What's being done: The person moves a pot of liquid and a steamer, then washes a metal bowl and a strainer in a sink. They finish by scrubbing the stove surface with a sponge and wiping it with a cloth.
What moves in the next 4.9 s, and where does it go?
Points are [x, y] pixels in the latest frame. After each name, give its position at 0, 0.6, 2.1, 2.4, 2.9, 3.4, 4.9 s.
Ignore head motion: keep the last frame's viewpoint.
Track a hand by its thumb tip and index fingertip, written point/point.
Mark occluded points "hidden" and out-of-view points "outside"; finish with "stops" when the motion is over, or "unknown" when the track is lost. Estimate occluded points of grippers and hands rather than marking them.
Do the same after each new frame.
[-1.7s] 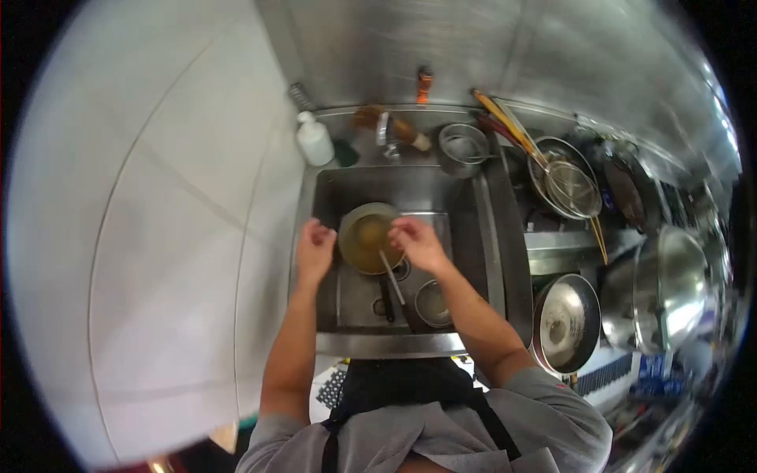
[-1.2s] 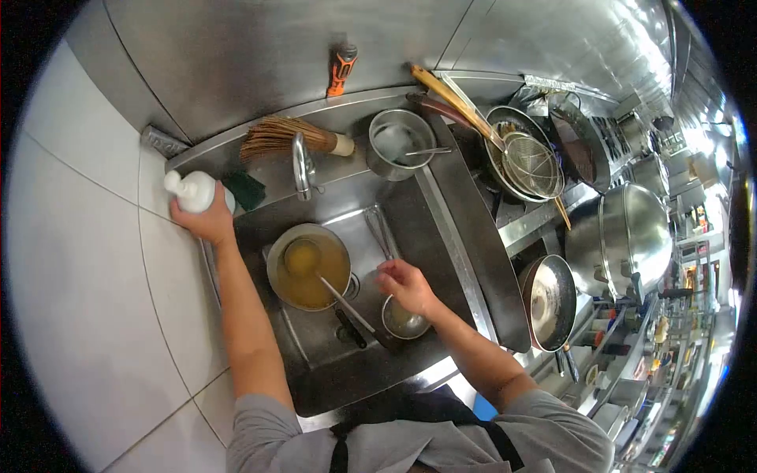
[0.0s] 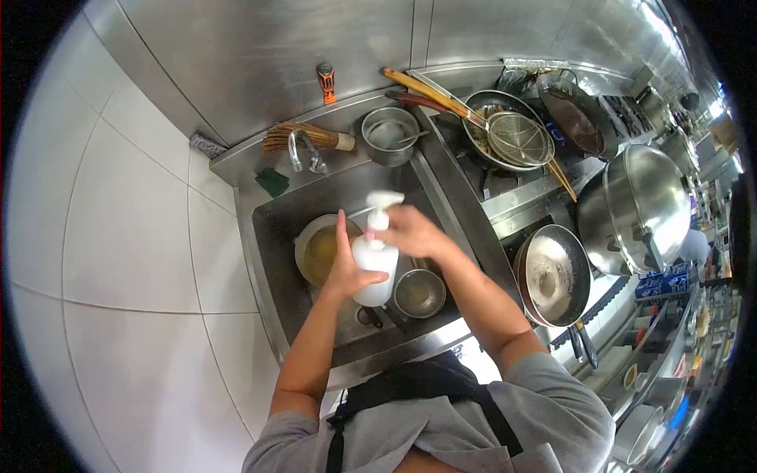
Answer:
white plastic soap bottle: [374, 267] [345, 146] [365, 236] [356, 240] [333, 250] [310, 238] [239, 192]
white soap pump head: [381, 208] [423, 244] [397, 171] [357, 205] [322, 232] [295, 217] [219, 175]
round steel bowl: [389, 135] [389, 135] [389, 135] [389, 135] [389, 135] [389, 135] [320, 205]
small metal utensil: [410, 138] [410, 138] [410, 138] [410, 138] [410, 138] [410, 138] [341, 182]
left hand: [385, 276]/[341, 212] [364, 159]/[361, 110] [378, 251]/[342, 215] [374, 256]/[338, 218] [354, 259]/[314, 235] [324, 238]/[284, 227] [298, 210]/[299, 209]
right hand: [373, 238]/[373, 230] [400, 267]/[402, 264] [377, 194]/[382, 174] [353, 233]/[359, 207] [338, 252]/[343, 236] [327, 232]/[340, 226] [330, 203]/[342, 197]

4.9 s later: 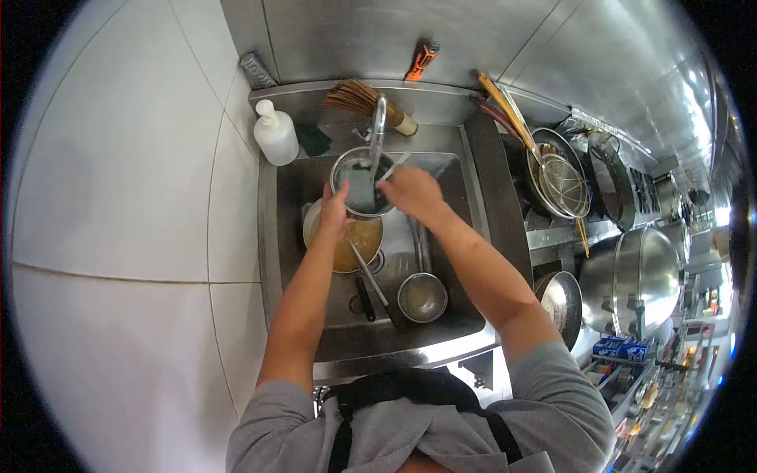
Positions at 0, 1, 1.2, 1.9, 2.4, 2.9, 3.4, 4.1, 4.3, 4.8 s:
round steel bowl: [363, 182] [378, 192] [374, 192] [369, 200] [368, 201] [369, 207] [372, 199] [374, 190] [373, 190] [361, 215]
small metal utensil: [394, 166] [410, 172] [408, 172] [393, 169] [434, 149] [415, 113] hidden hidden hidden hidden
left hand: [348, 182]/[342, 180] [347, 184]/[346, 183] [344, 184]/[342, 183] [340, 192]/[339, 193] [338, 194]/[341, 193] [337, 199]/[338, 198] [344, 192]/[345, 192] [347, 181]/[348, 184] [345, 184]/[348, 186] [313, 220]/[322, 220]
right hand: [391, 188]/[404, 185] [369, 199]/[368, 191] [365, 196]/[361, 180] [408, 174]/[410, 168] [439, 167]/[440, 163] [419, 125]/[415, 113] [380, 182]/[378, 162] [357, 194]/[358, 172] [417, 176]/[425, 174] [370, 286]/[370, 282]

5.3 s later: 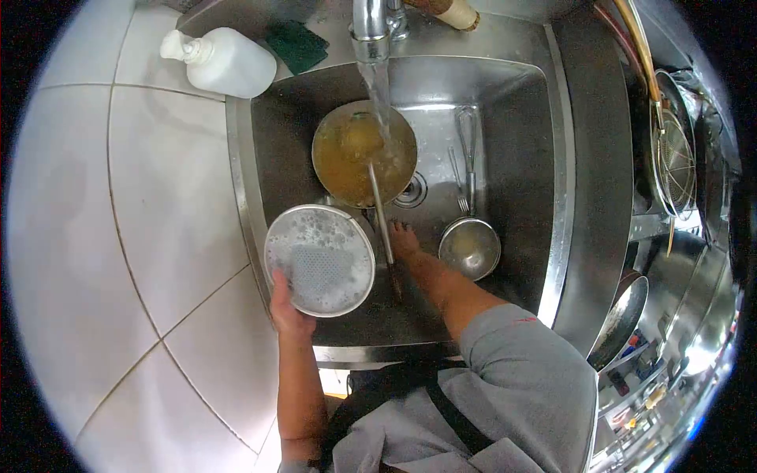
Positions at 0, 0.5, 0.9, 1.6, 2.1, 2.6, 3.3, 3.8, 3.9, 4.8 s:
round steel bowl: [319, 260] [330, 262] [342, 247] [394, 215] [485, 291] [481, 308] [484, 356] [492, 429] [499, 431] [573, 420]
green scouring pad: [296, 46] [296, 46] [296, 46] [296, 46] [296, 46] [297, 45] [346, 266] [495, 396] [553, 432] [624, 404]
curved chrome faucet: [370, 24] [370, 24] [370, 24] [370, 24] outside outside outside outside outside hidden
left hand: [272, 272]/[293, 254] [283, 272]/[303, 254] [292, 257]/[307, 238] [340, 205]/[357, 186] [389, 13]/[372, 24] [318, 82]/[301, 63] [350, 317]/[341, 322] outside/[474, 466] outside [632, 410]/[630, 409]
right hand: [393, 244]/[389, 228] [406, 216]/[404, 210] [423, 181]/[430, 174] [439, 227]/[448, 230] [512, 308]/[506, 317] [510, 324]/[507, 326] [514, 365]/[507, 363] [499, 437]/[493, 434] [500, 441]/[494, 438] [563, 429]/[563, 428]

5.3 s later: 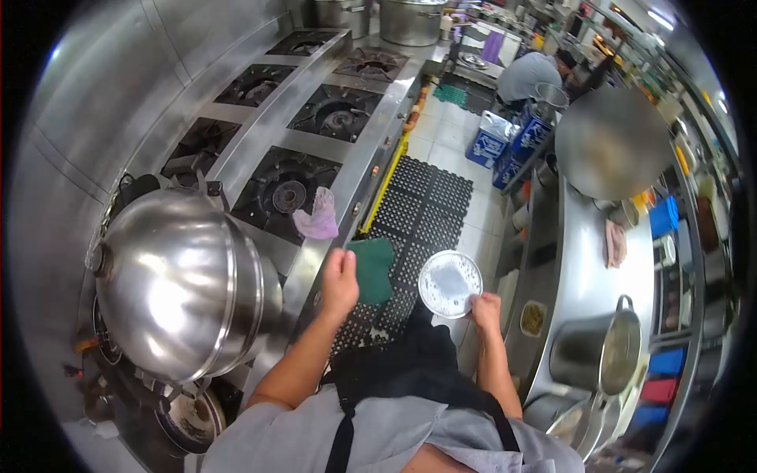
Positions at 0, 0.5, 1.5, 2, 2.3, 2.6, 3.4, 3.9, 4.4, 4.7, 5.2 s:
round steel bowl: [451, 284] [371, 140] [321, 133] stops
green scouring pad: [370, 270] [308, 189] [332, 101] [306, 127] [283, 105] [284, 136] [303, 109] [308, 100] [317, 98] [307, 103] [307, 106]
left hand: [350, 252]/[351, 264] [291, 191]/[300, 195] [330, 106]/[328, 106] [324, 183]/[317, 193] [320, 192]/[318, 200] [320, 198]/[315, 203] [319, 200]/[314, 208] stops
right hand: [472, 299]/[467, 299] [392, 134]/[390, 141] [341, 99]/[324, 100] [310, 121]/[303, 127] [290, 103]/[280, 105] [294, 129]/[284, 136] [302, 104]/[300, 107] [310, 97]/[310, 99] [314, 93]/[308, 96] [304, 101]/[301, 101] [306, 102]/[304, 104]

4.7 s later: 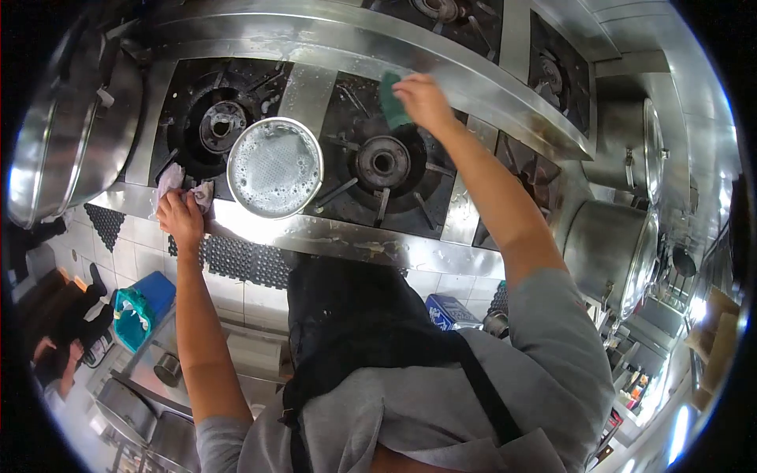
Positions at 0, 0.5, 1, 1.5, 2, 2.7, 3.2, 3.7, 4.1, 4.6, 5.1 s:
round steel bowl: [274, 168] [274, 168] [274, 168] [274, 168] [274, 168] [274, 168] [274, 168] [274, 168] [276, 170] [276, 179] [271, 222]
green scouring pad: [394, 101] [391, 101] [427, 102] [454, 154] [449, 154] [459, 237] [451, 233] [373, 259] [367, 251] [349, 215] [336, 224]
left hand: [190, 194]/[180, 191] [189, 193]/[179, 192] [189, 193]/[179, 192] [190, 194]/[180, 191] [189, 199]/[178, 196] [191, 197]/[181, 193] [191, 196]/[181, 192] [187, 210]/[175, 198] [240, 186]/[233, 190] [247, 204]/[250, 201] [236, 239]/[241, 243]
right hand: [400, 92]/[399, 87] [403, 96]/[398, 94] [424, 115]/[425, 104] [459, 176]/[450, 156] [458, 181]/[452, 157] [461, 257]/[457, 238] [447, 259]/[445, 235] [354, 277]/[367, 258] [354, 270]/[358, 253] [318, 229]/[334, 212] [313, 247]/[318, 228]

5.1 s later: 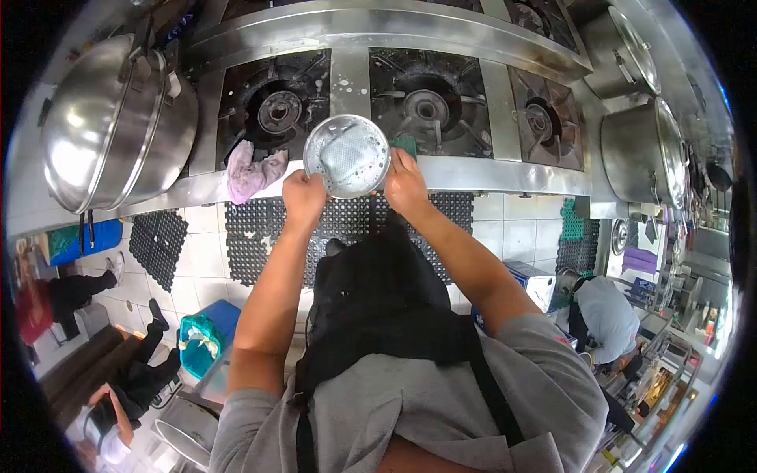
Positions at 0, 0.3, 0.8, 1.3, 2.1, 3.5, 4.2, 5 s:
round steel bowl: [347, 156] [334, 174] [316, 181] [328, 178] [325, 179] [247, 283] [210, 276] [220, 291]
green scouring pad: [403, 147] [395, 152] [287, 175] [352, 106] [364, 120] [328, 104] [315, 132] [319, 160]
left hand: [316, 175]/[321, 181] [301, 192]/[307, 200] [290, 199]/[293, 209] [298, 203]/[302, 212] [300, 207]/[306, 209] [235, 308]/[240, 312] [199, 300]/[204, 300] [214, 318]/[218, 317]
right hand: [388, 173]/[388, 155] [392, 173]/[389, 156] [302, 190]/[294, 174] [363, 101]/[360, 89] [379, 121]/[377, 123] [333, 123]/[325, 104] [342, 149]/[316, 138] [239, 192]/[231, 176]

